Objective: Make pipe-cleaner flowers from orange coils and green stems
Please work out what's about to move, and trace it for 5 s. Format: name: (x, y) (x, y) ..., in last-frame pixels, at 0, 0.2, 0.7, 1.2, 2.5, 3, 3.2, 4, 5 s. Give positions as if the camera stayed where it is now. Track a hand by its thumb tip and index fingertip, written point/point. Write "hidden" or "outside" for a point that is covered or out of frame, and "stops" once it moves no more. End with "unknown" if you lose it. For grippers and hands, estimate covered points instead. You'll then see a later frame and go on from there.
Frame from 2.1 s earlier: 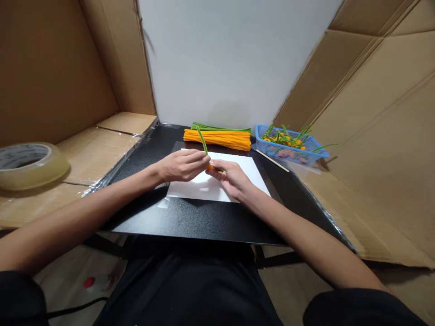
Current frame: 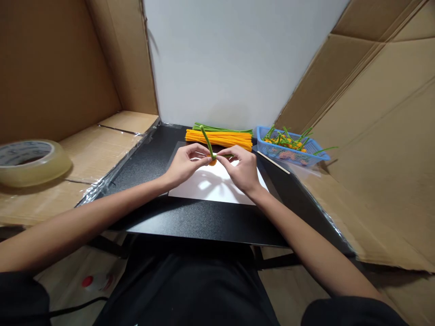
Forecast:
orange pipe-cleaner flower with green stem: (211, 152) (212, 153) (210, 158) (209, 162) (215, 157) (209, 158) stops
left hand: (217, 160)/(211, 157) (218, 161)/(213, 160) (219, 164)/(214, 155) (219, 166)/(212, 158) (213, 158)/(209, 155) (209, 158)/(207, 158) stops

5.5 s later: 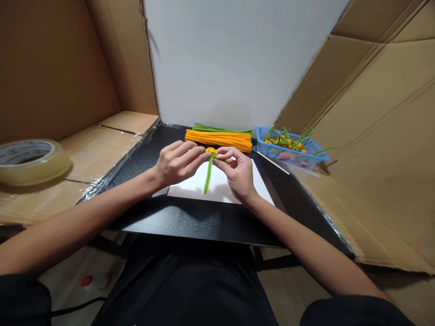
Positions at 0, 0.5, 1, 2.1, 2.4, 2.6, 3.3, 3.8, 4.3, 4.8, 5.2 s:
orange pipe-cleaner flower with green stem: (211, 160) (211, 161) (223, 156) (228, 167) (229, 157) (227, 158) (223, 159) (220, 166) (217, 153) (212, 152) (209, 152)
left hand: (206, 159)/(207, 160) (210, 156)/(208, 158) (209, 161)/(213, 160) (223, 164)/(215, 170) (215, 147)/(212, 154) (220, 153)/(215, 150) (217, 159)/(210, 152) (219, 165)/(207, 158) (215, 160)/(208, 154) stops
right hand: (213, 157)/(221, 162) (213, 160)/(210, 157) (213, 157)/(217, 153) (222, 162)/(217, 163) (220, 155)/(220, 156) (216, 156)/(217, 156) (219, 159)/(216, 158) (215, 160)/(216, 161) (212, 158)/(211, 156) stops

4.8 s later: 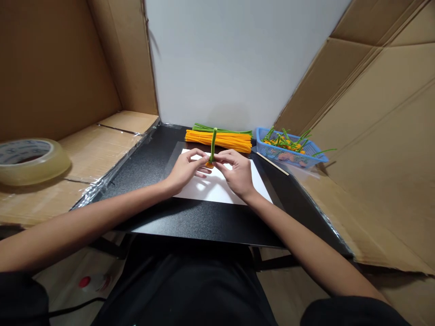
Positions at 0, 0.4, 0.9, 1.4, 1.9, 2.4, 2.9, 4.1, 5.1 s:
orange pipe-cleaner flower with green stem: (213, 152) (210, 152) (215, 152) (216, 159) (219, 160) (215, 161) (219, 172) (222, 159) (221, 151)
left hand: (216, 157)/(208, 159) (216, 160)/(209, 157) (215, 163)/(212, 158) (213, 160)/(211, 158) (208, 160)/(209, 159) (209, 161)/(211, 157) (212, 167)/(217, 167) (209, 157)/(211, 157) (210, 160)/(210, 158)

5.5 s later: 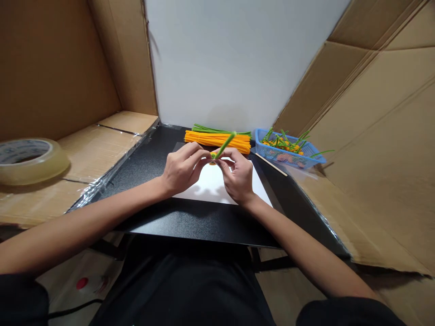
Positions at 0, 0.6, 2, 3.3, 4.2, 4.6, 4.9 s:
orange pipe-cleaner flower with green stem: (220, 152) (216, 153) (215, 165) (226, 157) (217, 168) stops
left hand: (210, 158)/(210, 159) (216, 157)/(211, 164) (214, 160)/(209, 164) (206, 156)/(207, 162) (215, 155)/(209, 154) stops

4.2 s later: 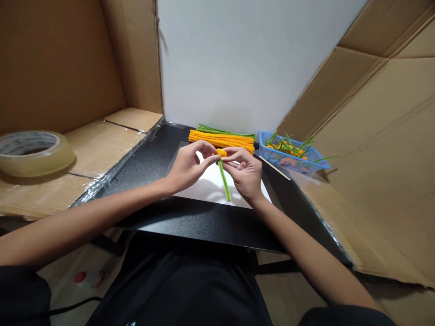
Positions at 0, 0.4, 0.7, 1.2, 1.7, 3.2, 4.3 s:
orange pipe-cleaner flower with green stem: (222, 169) (220, 164) (220, 166) (221, 168) (217, 175) (211, 160) (219, 165)
left hand: (221, 156)/(215, 155) (224, 154)/(216, 159) (222, 156)/(217, 160) (225, 157)/(214, 162) (223, 160)/(213, 168) (222, 165)/(215, 161) (225, 161)/(218, 161)
right hand: (219, 161)/(225, 163) (220, 158)/(223, 158) (220, 158)/(222, 158) (219, 158)/(223, 163) (215, 163)/(224, 165) (220, 160)/(216, 150) (222, 158)/(216, 150)

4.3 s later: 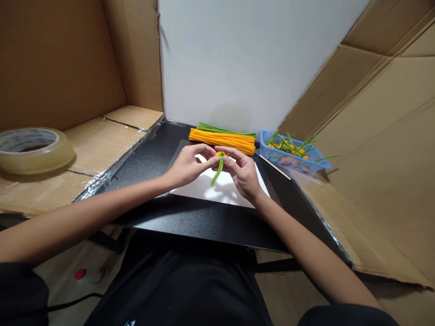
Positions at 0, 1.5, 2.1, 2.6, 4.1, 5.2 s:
orange pipe-cleaner flower with green stem: (220, 164) (227, 158) (221, 168) (223, 167) (223, 162) (221, 156)
left hand: (226, 159)/(218, 159) (219, 154)/(212, 153) (221, 157)/(213, 154) (221, 162)/(212, 159) (218, 160)/(219, 159) (221, 160)/(214, 153)
right hand: (223, 157)/(217, 149) (221, 157)/(221, 155) (220, 158)/(220, 160) (219, 162)/(219, 163) (216, 162)/(214, 153) (220, 158)/(222, 159)

